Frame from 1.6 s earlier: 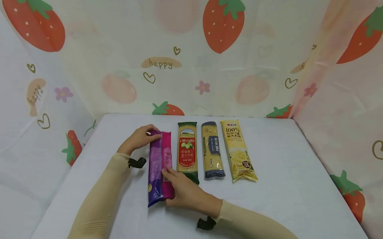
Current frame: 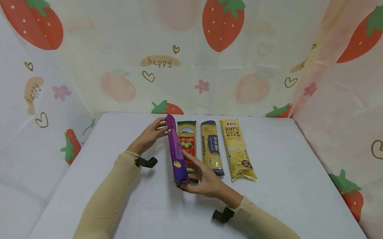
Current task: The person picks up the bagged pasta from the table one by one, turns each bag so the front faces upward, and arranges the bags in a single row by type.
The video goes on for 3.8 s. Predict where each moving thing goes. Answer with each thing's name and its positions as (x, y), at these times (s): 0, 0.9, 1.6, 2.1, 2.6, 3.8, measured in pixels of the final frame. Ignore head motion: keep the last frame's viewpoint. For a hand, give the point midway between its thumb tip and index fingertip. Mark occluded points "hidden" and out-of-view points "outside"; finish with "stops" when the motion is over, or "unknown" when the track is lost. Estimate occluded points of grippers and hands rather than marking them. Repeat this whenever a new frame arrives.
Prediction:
purple and pink pasta bag: (177, 151) (180, 151) (181, 150) (175, 151) (171, 151) (158, 150)
left hand: (169, 122) (166, 121) (165, 123) (161, 122) (160, 120) (160, 126)
right hand: (181, 164) (187, 158) (187, 159) (183, 162) (178, 165) (163, 159)

